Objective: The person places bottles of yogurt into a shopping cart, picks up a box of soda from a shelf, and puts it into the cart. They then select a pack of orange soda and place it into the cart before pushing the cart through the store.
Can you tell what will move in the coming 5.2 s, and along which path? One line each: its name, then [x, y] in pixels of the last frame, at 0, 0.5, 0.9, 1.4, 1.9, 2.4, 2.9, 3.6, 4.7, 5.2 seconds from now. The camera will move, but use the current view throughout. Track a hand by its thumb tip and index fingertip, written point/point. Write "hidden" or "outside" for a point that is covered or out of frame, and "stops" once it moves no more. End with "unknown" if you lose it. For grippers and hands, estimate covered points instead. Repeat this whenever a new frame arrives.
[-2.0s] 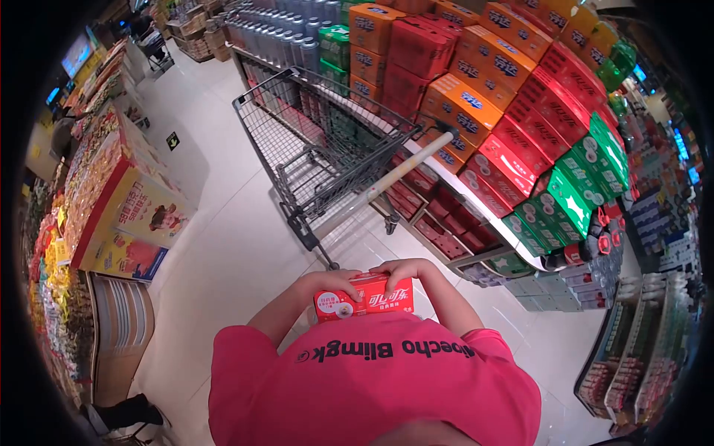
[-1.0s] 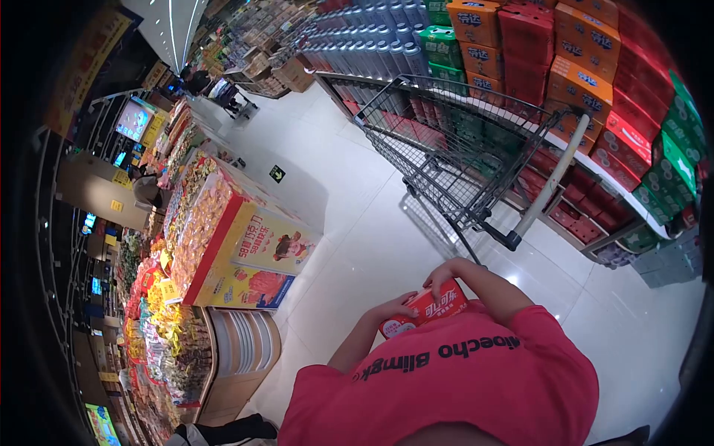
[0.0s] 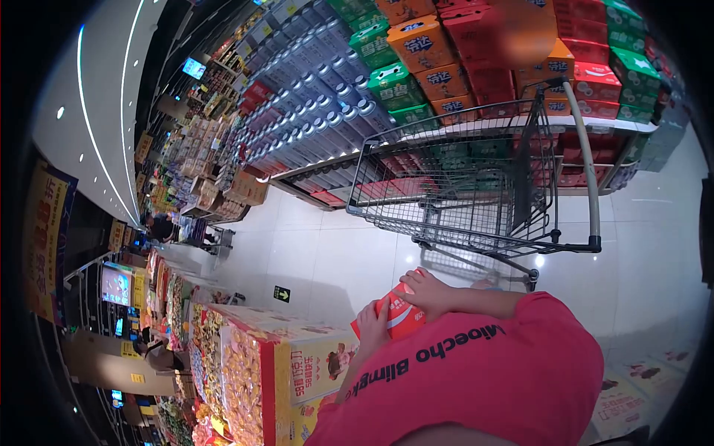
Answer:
red Coca-Cola carton: [395, 311] [399, 222] [443, 173] [492, 180] [498, 219] [494, 218] [492, 221] stops
left hand: [399, 327]/[386, 298] [402, 254]/[398, 203] [429, 194]/[458, 161] [473, 187]/[499, 193] [486, 211]/[507, 225] [485, 212]/[502, 222] [480, 217]/[480, 191] [487, 228]/[487, 226] [494, 236]/[487, 241] [493, 237]/[490, 236]
right hand: [423, 327]/[395, 291] [425, 245]/[408, 198] [456, 208]/[467, 166] [478, 201]/[486, 187] [468, 223]/[474, 220] [464, 226]/[469, 225] [463, 229]/[466, 227] [490, 237]/[494, 233] [605, 299]/[605, 296] unknown

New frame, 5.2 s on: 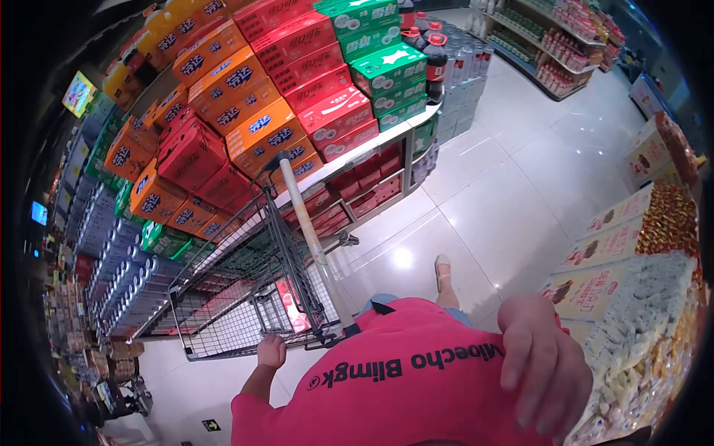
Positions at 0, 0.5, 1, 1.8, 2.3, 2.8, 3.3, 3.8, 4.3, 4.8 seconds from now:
red Coca-Cola carton: [336, 115] [336, 115] [336, 115] [333, 112] [334, 119] [333, 110] [334, 111] [337, 118] [354, 135] [371, 123]
left hand: [284, 345]/[282, 343] [275, 316]/[269, 313] [353, 212]/[343, 205] [326, 119]/[337, 129] [330, 132]/[313, 148] [329, 121]/[315, 142] [329, 124]/[315, 146] [332, 135]/[339, 136] [359, 154]/[359, 150] [387, 154]/[370, 154]
right hand: [551, 425]/[559, 441] [645, 167]/[662, 157] [599, 67]/[607, 39] outside [390, 102]/[387, 102] [362, 105]/[366, 121] [359, 103]/[365, 121] [368, 120]/[366, 126] [387, 128]/[378, 131] [416, 116]/[385, 104]

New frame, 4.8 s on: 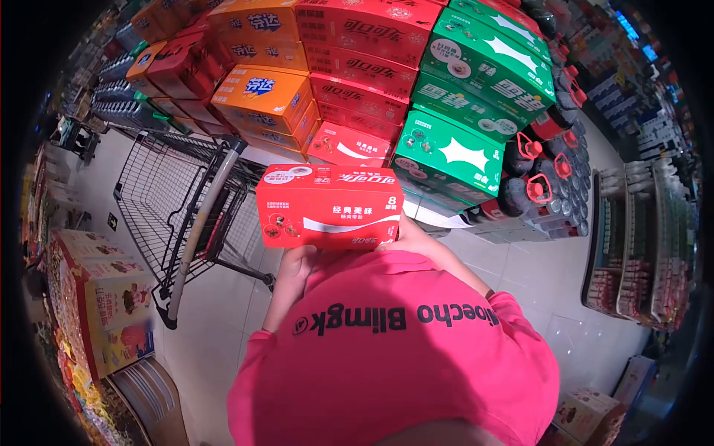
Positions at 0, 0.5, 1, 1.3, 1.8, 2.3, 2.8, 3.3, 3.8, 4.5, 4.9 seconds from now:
red Coca-Cola carton: [329, 207] [413, 419] outside outside hidden hidden hidden hidden [40, 240] [138, 205] [147, 208]
right hand: [377, 252]/[381, 197] [394, 331]/[366, 298] [374, 406]/[333, 390] outside outside/[210, 445] [178, 401]/[132, 387] [128, 356]/[99, 322] [101, 318]/[95, 289] [113, 265]/[120, 250] [140, 247]/[148, 241] [139, 247]/[146, 239]

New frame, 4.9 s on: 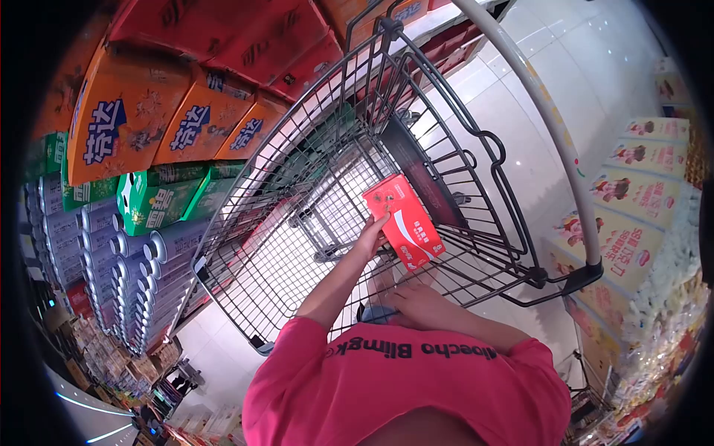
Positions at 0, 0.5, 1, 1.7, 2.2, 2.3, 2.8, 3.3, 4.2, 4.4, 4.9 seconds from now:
red Coca-Cola carton: [403, 221] [406, 220] [408, 215] [517, 127] stops
wire shopping cart: [363, 206] [363, 206] [363, 206] [358, 266] [354, 257] [359, 258] [386, 228] [394, 253] [442, 225] [458, 214] [488, 164]
left hand: [385, 213]/[387, 214] [394, 224]/[391, 220] [392, 237]/[391, 233] [376, 312]/[368, 312] [388, 307]/[379, 306] [395, 308]/[387, 308] [370, 304]/[354, 295] [319, 338]/[292, 344] [340, 301]/[306, 307] [358, 295]/[319, 301] [374, 298]/[361, 281]
right hand: [397, 324]/[390, 303] [389, 326]/[390, 309] [397, 302]/[397, 293] [529, 287]/[531, 274] [540, 271]/[542, 266] [549, 264]/[549, 258] [588, 219]/[587, 216] [586, 211]/[586, 205] [624, 191]/[628, 180] [536, 248]/[538, 239] [492, 245]/[490, 235]

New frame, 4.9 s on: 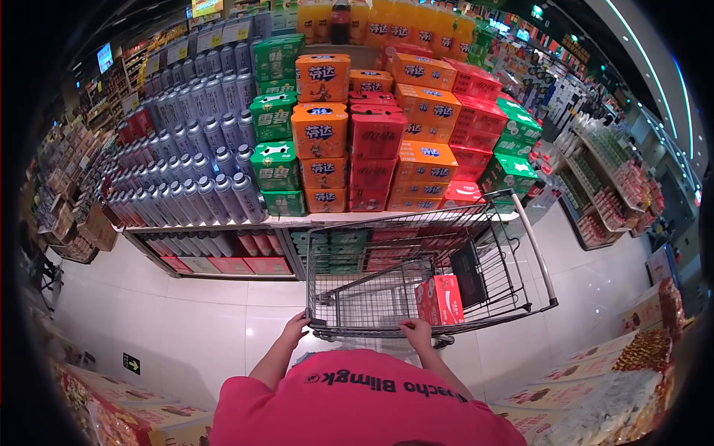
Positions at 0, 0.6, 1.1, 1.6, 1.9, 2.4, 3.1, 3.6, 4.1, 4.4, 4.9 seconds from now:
orange Fanta six-pack: [319, 129] [319, 129] [319, 129] [319, 129] [319, 129] [322, 126] [324, 127] [316, 133] [316, 133] [309, 136] [319, 154]
wire shopping cart: [418, 273] [424, 276] [417, 280] [422, 280] [422, 281] [432, 286] stops
left hand: [311, 320]/[307, 313] [277, 377]/[271, 377] [215, 343]/[210, 343] [265, 249]/[268, 245] [270, 208]/[275, 201] [306, 147]/[294, 112] [304, 146]/[296, 113] [292, 149]/[288, 117] [292, 151]/[291, 119] [291, 149]/[294, 127] [302, 146]/[315, 138]
right hand: [400, 328]/[402, 322] [417, 315]/[420, 319] [371, 304]/[378, 316] [371, 310]/[377, 318] [369, 311]/[375, 316] [323, 145]/[349, 135] [324, 144]/[347, 136] [319, 149]/[344, 139] [318, 144]/[336, 136] [310, 135]/[331, 131] [323, 150]/[337, 156]

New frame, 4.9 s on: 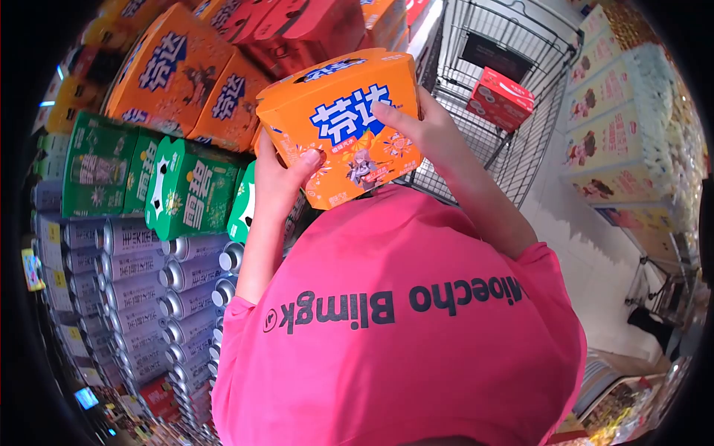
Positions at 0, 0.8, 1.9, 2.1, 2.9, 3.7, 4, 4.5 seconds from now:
orange Fanta six-pack: [341, 125] [470, 152] [462, 114] [457, 117] [449, 100] [465, 101] [465, 101] [457, 95]
left hand: [316, 151]/[290, 121] [476, 153]/[452, 123] [452, 98]/[449, 97] [444, 99]/[445, 100] [428, 99]/[431, 103] [486, 69]/[489, 84] [490, 69]/[491, 85] [473, 83]/[460, 71]
right hand: [375, 109]/[378, 92] [499, 156]/[498, 156] [464, 125]/[482, 121] [457, 130]/[478, 125] [453, 114]/[470, 108] [464, 135]/[472, 131] stops

